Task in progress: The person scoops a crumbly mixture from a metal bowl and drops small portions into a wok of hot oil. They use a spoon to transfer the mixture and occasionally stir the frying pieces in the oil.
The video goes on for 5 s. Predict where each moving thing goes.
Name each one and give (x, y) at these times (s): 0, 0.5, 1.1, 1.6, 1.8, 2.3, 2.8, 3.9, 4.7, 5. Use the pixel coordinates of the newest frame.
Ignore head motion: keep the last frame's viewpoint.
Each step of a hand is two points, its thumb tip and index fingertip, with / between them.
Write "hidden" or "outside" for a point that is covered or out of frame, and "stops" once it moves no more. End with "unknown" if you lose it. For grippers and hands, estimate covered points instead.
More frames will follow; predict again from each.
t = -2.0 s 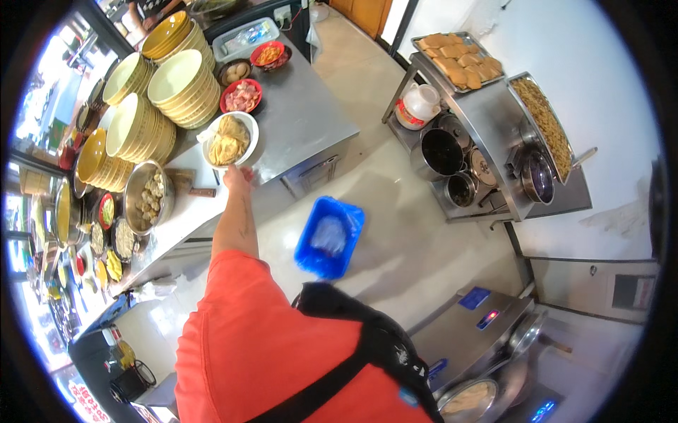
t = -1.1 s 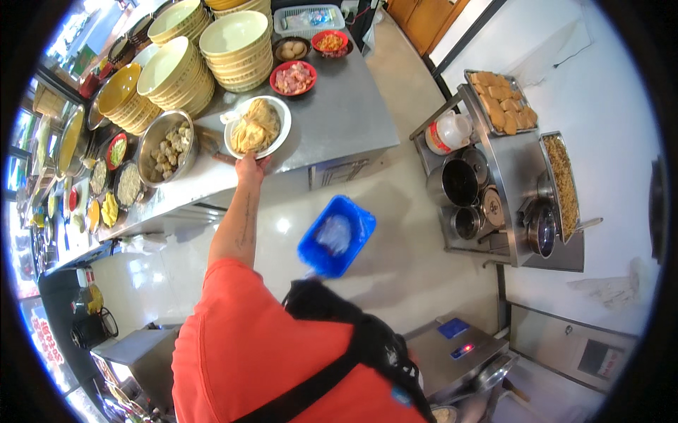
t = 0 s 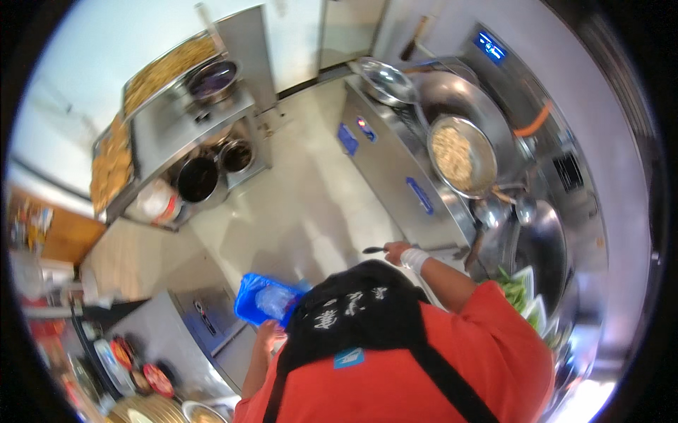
steel bowl of crumbly mixture: (462, 155) (462, 155) (461, 156) (434, 130) (419, 103) (408, 92) (393, 79) stops
empty steel basin: (386, 81) (386, 81) (386, 81) (369, 63) (356, 48) (374, 32) (409, 31) (466, 124) (506, 215) (512, 219)
small black spoon: (375, 250) (477, 221) (479, 210) (452, 188) (440, 157) (431, 138) (409, 108) (463, 250) (454, 275) (455, 275)
steel ladle with dark handle: (488, 213) (488, 213) (488, 213) (488, 213) (488, 213) (488, 213) (488, 213) (476, 222) (486, 279) (483, 277)
left hand: (277, 321)/(280, 320) (310, 232)/(309, 232) (363, 101)/(356, 108) (340, 78)/(341, 81) (329, 63)/(328, 64) (345, 40)/(341, 29) (374, 22)/(380, 11) (434, 107)/(434, 109) (484, 199)/(481, 203) (493, 210)/(488, 216)
right hand: (388, 256)/(387, 252) (469, 219)/(468, 221) (466, 204)/(465, 205) (434, 184)/(436, 184) (425, 151)/(424, 153) (416, 134)/(415, 138) (399, 106)/(397, 114) (464, 258)/(466, 264) (452, 278)/(448, 287) (452, 277)/(449, 286)

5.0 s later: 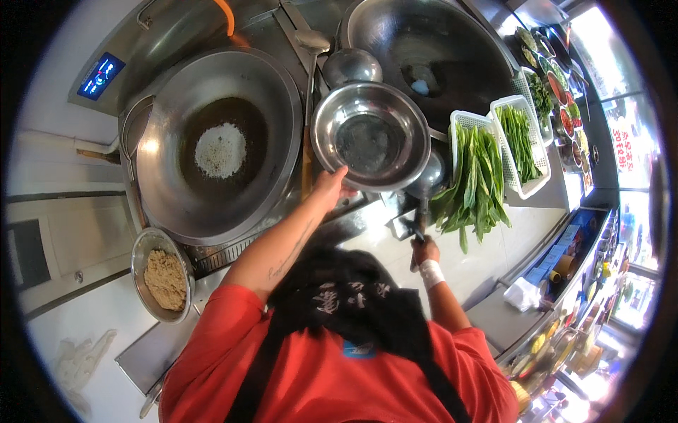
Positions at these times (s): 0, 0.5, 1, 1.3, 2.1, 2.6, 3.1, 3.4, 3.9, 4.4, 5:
small black spoon: (411, 227) (393, 213) (272, 199) (227, 210) (208, 233) (205, 231) (211, 236) (207, 233) (201, 236) (199, 238) (188, 243)
left hand: (346, 166)/(352, 170) (327, 187)/(327, 187) (253, 283)/(262, 282) (179, 272)/(179, 270) (191, 264)/(181, 256) (181, 267)/(170, 258) (196, 252)/(190, 247) (174, 248)/(176, 244) (152, 267)/(154, 259) (144, 277)/(145, 265) (142, 271)/(146, 263)
right hand: (412, 239)/(421, 239) (403, 234)/(403, 223) (294, 211)/(291, 199) (244, 219)/(244, 210) (221, 241)/(222, 231) (220, 238)/(219, 228) (225, 244)/(226, 234) (222, 240)/(221, 231) (214, 240)/(214, 231) (213, 242)/(212, 233) (200, 246)/(199, 237)

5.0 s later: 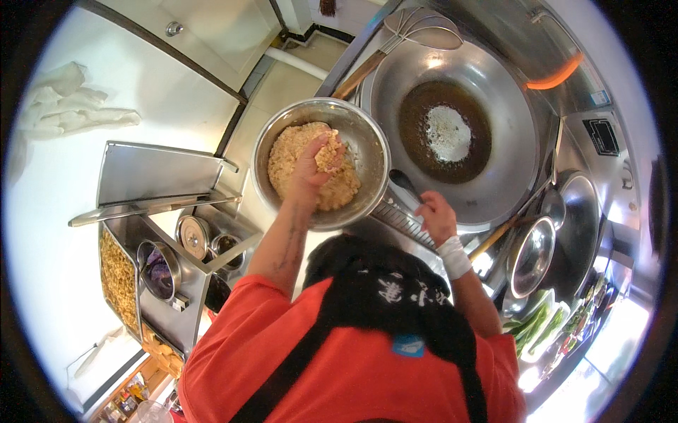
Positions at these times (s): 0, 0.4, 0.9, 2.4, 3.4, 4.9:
small black spoon: (406, 184) (381, 138) (380, 149) (403, 181) (440, 230) (409, 252)
left hand: (321, 136)/(331, 133) (345, 142)/(346, 133) (337, 158)/(336, 153) (304, 150)/(310, 145) (300, 184)/(297, 175) (272, 138)/(278, 136)
right hand: (422, 205)/(422, 196) (410, 160)/(407, 147) (402, 170)/(401, 158) (421, 201)/(421, 189) (445, 256)/(446, 247) (401, 259)/(411, 246)

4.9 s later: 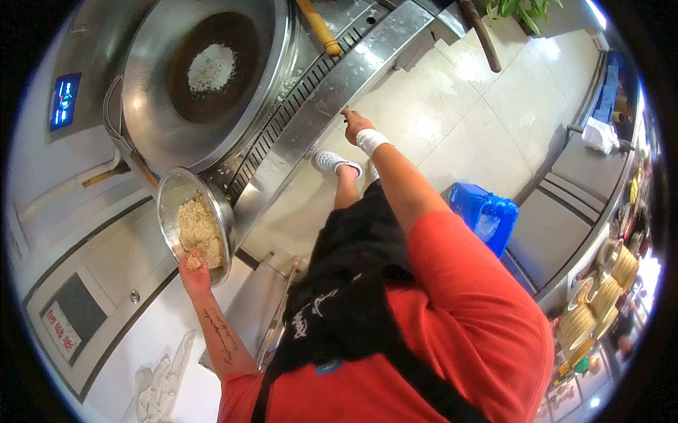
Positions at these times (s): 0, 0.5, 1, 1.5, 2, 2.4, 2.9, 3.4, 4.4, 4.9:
small black spoon: (345, 116) (352, 122) (385, 131) (391, 118) (231, 72) (208, 115) (228, 110) (366, 134) hidden hidden
left hand: (185, 257)/(187, 250) (194, 254)/(195, 248) (187, 252)/(193, 251) (178, 241)/(177, 233) (178, 223)/(185, 217) (182, 239)/(187, 232) (181, 233)/(183, 227) (175, 221)/(183, 222) (183, 232)/(189, 232) (170, 199)/(180, 200)
right hand: (351, 128)/(339, 111) (356, 127)/(347, 115) (387, 138)/(381, 132) (395, 131)/(387, 125) (218, 86)/(232, 76) (213, 111)/(219, 111) (244, 98)/(240, 92) (365, 141)/(365, 137) (363, 116)/(361, 116) (347, 141)/(348, 135)

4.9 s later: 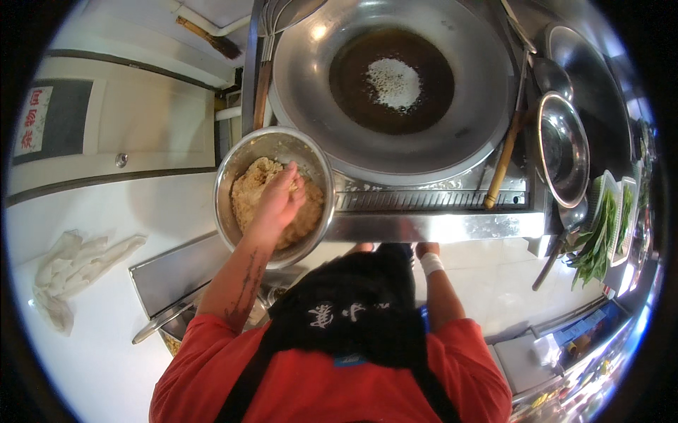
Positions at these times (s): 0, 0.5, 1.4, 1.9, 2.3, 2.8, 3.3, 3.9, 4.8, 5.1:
small black spoon: hidden (450, 268) (466, 250) (455, 252) (450, 244) (453, 244) (453, 246) (453, 245) (465, 253) (467, 263)
left hand: (287, 163)/(294, 173) (369, 116)/(364, 109) (270, 188)/(268, 180) (283, 185)/(286, 180) (275, 179)/(276, 172) (263, 180)/(267, 173) (257, 177)/(259, 170) (247, 168)/(255, 169) (318, 96)/(325, 103) (352, 84)/(355, 91)
right hand: (415, 233)/(417, 228) (445, 277)/(444, 268) (464, 260)/(459, 249) (450, 263)/(449, 251) (446, 255)/(444, 244) (447, 255)/(446, 244) (448, 258)/(448, 245) (448, 256)/(448, 245) (462, 262)/(459, 252) (463, 271)/(461, 264)

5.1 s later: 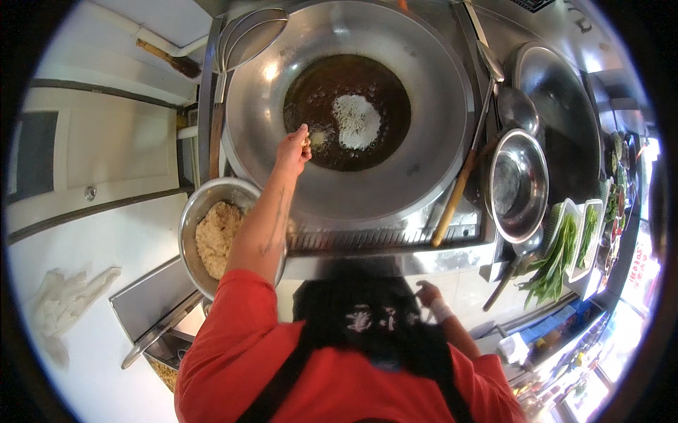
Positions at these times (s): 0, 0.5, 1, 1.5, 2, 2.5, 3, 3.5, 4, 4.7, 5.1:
small black spoon: (421, 284) (424, 293) (421, 277) (406, 277) (393, 279) (245, 271) (180, 250) (221, 250) (261, 231) (348, 142) (347, 140)
left hand: (304, 126)/(307, 132) (297, 120)/(295, 108) (248, 247)/(240, 241) (242, 233)/(244, 229) (198, 234)/(205, 230) (209, 238)/(218, 232) (220, 240)/(221, 235) (245, 234)/(240, 232) (255, 237)/(251, 234) (259, 253)/(247, 241) (255, 253)/(251, 241)
right hand: (417, 292)/(415, 285) (419, 301)/(417, 292) (418, 285)/(415, 275) (402, 287)/(401, 276) (391, 289)/(388, 278) (223, 248)/(244, 244) (182, 253)/(186, 244) (226, 257)/(229, 249) (276, 218)/(273, 223) (350, 147)/(349, 139) (351, 146)/(349, 135)

